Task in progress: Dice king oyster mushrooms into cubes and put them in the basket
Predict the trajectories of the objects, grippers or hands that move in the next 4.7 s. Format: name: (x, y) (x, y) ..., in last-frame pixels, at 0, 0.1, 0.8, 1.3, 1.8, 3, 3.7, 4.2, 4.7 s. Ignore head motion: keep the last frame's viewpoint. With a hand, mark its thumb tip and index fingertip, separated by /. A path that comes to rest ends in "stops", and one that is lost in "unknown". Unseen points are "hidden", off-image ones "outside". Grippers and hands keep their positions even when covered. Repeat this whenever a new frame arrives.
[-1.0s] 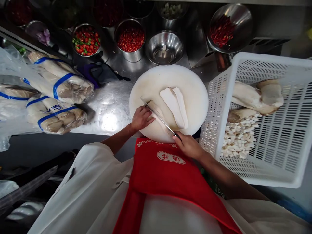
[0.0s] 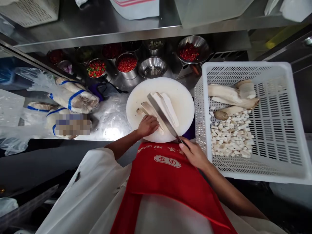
steel cleaver with black handle: (165, 118) (173, 111) (166, 106) (163, 103) (159, 97) (167, 114) (159, 105) (165, 112) (167, 115)
left hand: (158, 125)/(159, 122) (158, 112)/(163, 110) (156, 111)/(156, 108) (156, 110)/(157, 106) (157, 110)/(156, 106) (157, 110)/(156, 107) (154, 110)/(154, 108) stops
right hand: (179, 142)/(175, 136) (185, 139)/(181, 134) (178, 125)/(173, 124) (175, 119)/(172, 120) (169, 111)/(167, 113) (177, 132)/(176, 129) (170, 119)/(170, 125) (177, 127)/(175, 133) (179, 136)/(175, 133)

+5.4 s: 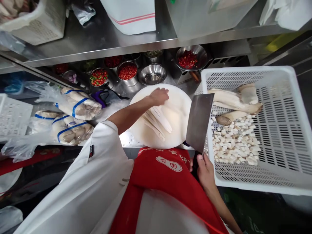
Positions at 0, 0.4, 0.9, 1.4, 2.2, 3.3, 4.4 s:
steel cleaver with black handle: (199, 125) (150, 136) (153, 125) (151, 128) (158, 136) (147, 127) (184, 127)
bunch of cut king oyster mushroom: (157, 122) (157, 122) (151, 123) (152, 121) (153, 122) (150, 121) (157, 117)
flat king oyster mushroom slice: (165, 105) (123, 88) hidden hidden hidden hidden hidden
left hand: (163, 102)/(163, 101) (121, 98)/(119, 95) (149, 135)/(149, 126) (147, 130)/(146, 125) (150, 132)/(147, 125) (146, 130)/(145, 127) (164, 101)/(167, 96)
right hand: (198, 154)/(195, 162) (165, 151)/(163, 151) (163, 143)/(163, 140) (163, 149)/(162, 145) (169, 156)/(168, 151) (157, 144)/(157, 145) (179, 158)/(183, 149)

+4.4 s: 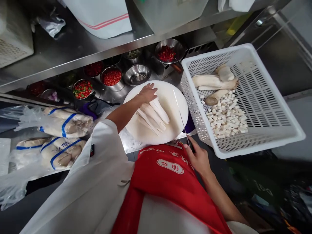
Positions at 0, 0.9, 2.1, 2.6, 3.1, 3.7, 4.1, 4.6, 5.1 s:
steel cleaver with black handle: (181, 116) (181, 123) (173, 161) (188, 136) (170, 106) (165, 106) (166, 99) (158, 100) (156, 101)
bunch of cut king oyster mushroom: (153, 114) (153, 116) (152, 119) (150, 121) (146, 111) (146, 110) (146, 108) (144, 109) (142, 109)
left hand: (156, 98)/(157, 92) (147, 119)/(157, 107) (143, 117)/(151, 111) (144, 124)/(147, 114) (141, 110)/(136, 102) (142, 116)/(136, 108) stops
right hand: (185, 145)/(185, 137) (183, 146)/(183, 141) (195, 187)/(186, 172) (198, 168)/(196, 157) (179, 123)/(177, 116) (178, 121)/(172, 115) (177, 117)/(176, 113) (169, 115)/(169, 113) (168, 116)/(169, 115)

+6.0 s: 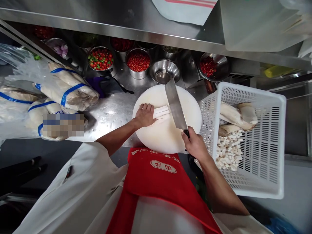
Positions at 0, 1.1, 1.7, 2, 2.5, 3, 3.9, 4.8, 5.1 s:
steel cleaver with black handle: (176, 107) (171, 105) (164, 107) (166, 115) (165, 110) (159, 110) (160, 112) (158, 113) (154, 117)
bunch of cut king oyster mushroom: (159, 114) (155, 113) (155, 113) (155, 114) (154, 113) (154, 113) (151, 112) (151, 111) (160, 108)
left hand: (155, 119)/(153, 108) (156, 123)/(151, 107) (153, 121)/(151, 108) (152, 119)/(150, 110) (152, 121)/(150, 109) (150, 121)/(151, 109) (148, 120)/(148, 114) (146, 119)/(147, 116) (147, 119)/(147, 119)
right hand: (182, 132)/(181, 130) (175, 130)/(175, 127) (169, 129)/(169, 126) (174, 140)/(174, 137) (170, 137)/(170, 134) (163, 133)/(164, 130) (161, 137)/(162, 135) (158, 139)/(160, 137) (158, 144)/(159, 140)

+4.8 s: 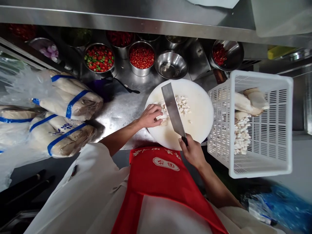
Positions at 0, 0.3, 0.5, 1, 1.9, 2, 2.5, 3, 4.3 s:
steel cleaver with black handle: (174, 112) (171, 117) (171, 117) (169, 112) (169, 118) (168, 118) (165, 118) (165, 114) (166, 117)
bunch of cut king oyster mushroom: (165, 110) (174, 106) (174, 106) (176, 107) (174, 107) (174, 107) (173, 107) (176, 109) (177, 109)
left hand: (162, 119)/(162, 117) (163, 119)/(162, 119) (162, 119)/(163, 119) (161, 122)/(162, 119) (150, 105)/(153, 105) (152, 105)/(153, 104) (159, 119)/(158, 119) (157, 121)/(159, 119) (160, 121)/(162, 117)
right hand: (180, 140)/(180, 136) (182, 145)/(180, 140) (180, 142)/(180, 141) (176, 139)/(176, 135) (178, 147)/(176, 141) (177, 146)/(175, 140) (173, 142)/(173, 140) (171, 139)/(171, 137) (172, 141)/(172, 141)

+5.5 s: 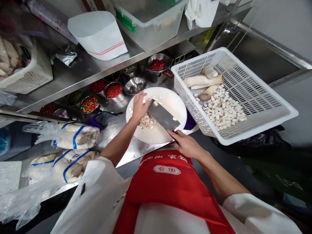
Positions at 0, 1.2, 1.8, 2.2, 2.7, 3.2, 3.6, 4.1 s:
steel cleaver with black handle: (164, 119) (184, 131) (159, 129) (174, 118) (262, 111) (262, 116) (188, 125) (172, 105)
bunch of cut king oyster mushroom: (147, 120) (149, 111) (149, 112) (163, 108) (154, 102) (154, 102) (155, 101) (150, 106)
left hand: (151, 101)/(149, 95) (139, 112)/(138, 107) (153, 120)/(148, 114) (172, 110)/(166, 102) (267, 110)/(261, 98) (214, 92)/(212, 92) (160, 101)/(159, 97) (142, 106)/(140, 101)
right hand: (177, 144)/(167, 130) (192, 154)/(190, 147) (160, 146)/(164, 143) (182, 141)/(183, 137) (256, 127)/(260, 126) (261, 142)/(264, 146) (196, 142)/(196, 145) (174, 118)/(178, 121)

